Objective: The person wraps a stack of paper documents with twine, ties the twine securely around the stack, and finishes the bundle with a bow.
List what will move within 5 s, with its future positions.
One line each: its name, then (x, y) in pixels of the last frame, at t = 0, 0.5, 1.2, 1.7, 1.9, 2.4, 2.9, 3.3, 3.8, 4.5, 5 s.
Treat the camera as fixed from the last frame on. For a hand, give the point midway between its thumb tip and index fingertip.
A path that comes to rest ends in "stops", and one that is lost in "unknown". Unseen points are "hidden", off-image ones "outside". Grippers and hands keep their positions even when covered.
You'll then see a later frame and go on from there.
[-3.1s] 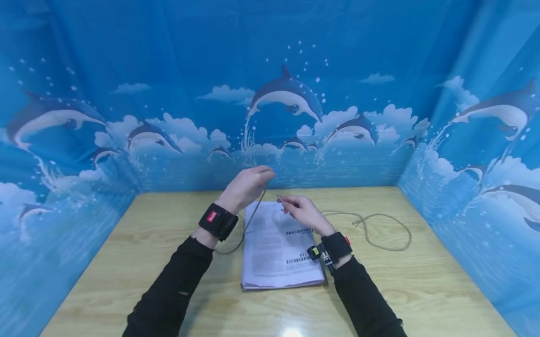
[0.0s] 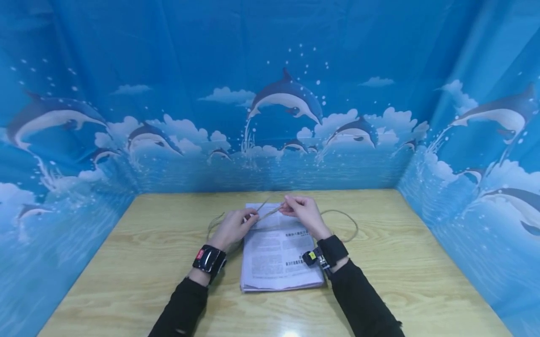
length of brown twine: (270, 213) (269, 213) (268, 215) (272, 210) (275, 215) (276, 221) (275, 225) (277, 227) stops
left hand: (258, 217) (263, 216) (255, 205) (233, 200) (225, 199) (182, 188) unknown
right hand: (283, 201) (282, 202) (282, 203) (328, 187) (351, 183) (374, 183) (376, 184) (373, 187) (360, 193) (314, 222) (309, 222)

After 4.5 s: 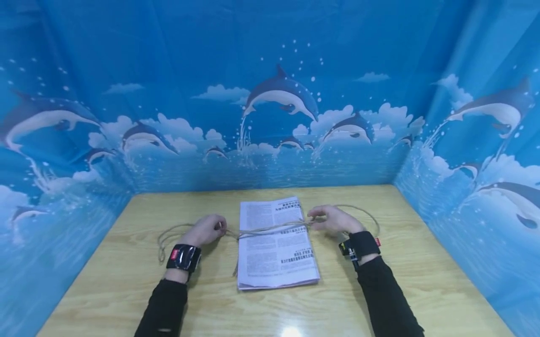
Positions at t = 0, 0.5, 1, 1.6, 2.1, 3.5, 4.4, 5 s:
left hand: (223, 232) (218, 217) (213, 230) (179, 222) (233, 235) (230, 237) (241, 233) (239, 232)
right hand: (311, 220) (306, 219) (319, 216) (316, 219) (300, 233) (298, 224) (297, 222) (298, 230)

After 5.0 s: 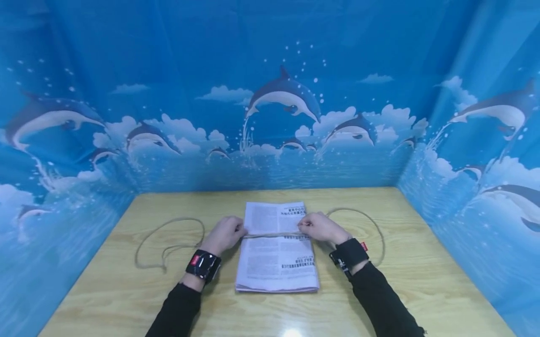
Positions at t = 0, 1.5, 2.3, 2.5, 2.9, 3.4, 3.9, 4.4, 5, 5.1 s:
left hand: (241, 232) (253, 236) (259, 237) (257, 234) (259, 262) (267, 271) (273, 278) (274, 287) (260, 284) (258, 281)
right hand: (300, 231) (299, 233) (298, 233) (297, 233) (298, 230) (291, 221) (287, 218) (288, 217) (298, 215) (299, 216)

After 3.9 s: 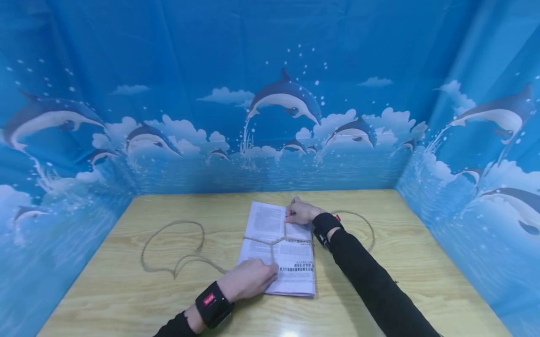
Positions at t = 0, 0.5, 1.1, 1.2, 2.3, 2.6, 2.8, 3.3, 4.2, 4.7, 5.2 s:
stack of printed papers: (278, 248) (278, 248) (277, 245) (277, 244) (275, 236) (275, 236) stops
length of brown twine: (278, 241) (279, 239) (281, 234) (281, 234) (277, 231) stops
left hand: (273, 280) (274, 289) (261, 286) (258, 284) (225, 240) (225, 231) (229, 229) (225, 238) (228, 228) stops
right hand: (287, 220) (288, 219) (298, 217) (299, 217) (316, 231) (315, 227) (316, 225) (315, 226) (317, 231) stops

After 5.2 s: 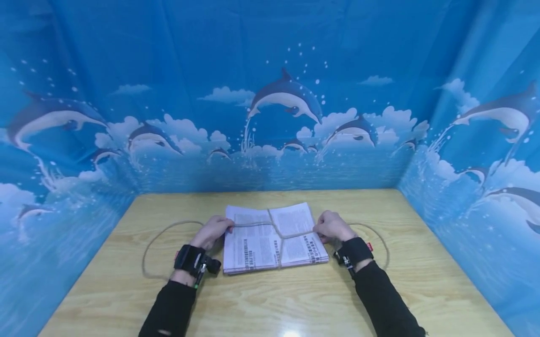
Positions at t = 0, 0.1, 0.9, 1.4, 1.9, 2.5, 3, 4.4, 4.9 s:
stack of printed papers: (273, 238) (273, 235) (273, 221) (279, 209) (282, 232) (278, 238) (278, 238) (283, 242) (283, 244)
length of brown twine: (277, 230) (277, 229) (280, 221) (279, 210) (280, 231) (278, 237) (278, 237) (282, 241) (282, 243)
left hand: (231, 227) (231, 227) (231, 214) (234, 218) (230, 254) (221, 239) (213, 222) (222, 221) (221, 218)
right hand: (316, 232) (316, 232) (316, 219) (321, 207) (329, 235) (351, 218) (347, 206) (325, 217) (328, 212)

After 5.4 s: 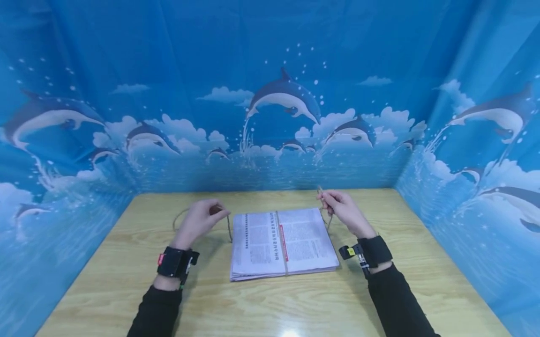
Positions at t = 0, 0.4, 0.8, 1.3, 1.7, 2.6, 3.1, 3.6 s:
left hand: (227, 211) (234, 202) (226, 188) (241, 167) (267, 145) (319, 129) (316, 137) (311, 112)
right hand: (319, 196) (304, 197) (307, 188) (333, 176) (347, 171) stops

